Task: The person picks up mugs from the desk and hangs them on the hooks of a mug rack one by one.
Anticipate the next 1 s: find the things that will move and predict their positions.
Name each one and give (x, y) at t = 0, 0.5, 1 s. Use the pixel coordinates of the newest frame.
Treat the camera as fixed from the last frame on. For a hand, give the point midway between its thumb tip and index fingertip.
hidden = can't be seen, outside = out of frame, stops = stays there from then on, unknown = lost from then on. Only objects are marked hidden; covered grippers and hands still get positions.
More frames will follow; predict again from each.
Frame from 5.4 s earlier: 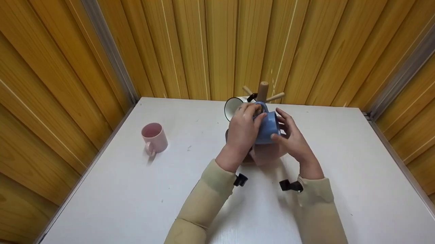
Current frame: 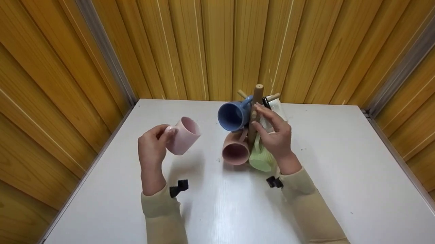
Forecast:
light pink mug: hidden (217, 157) (243, 142)

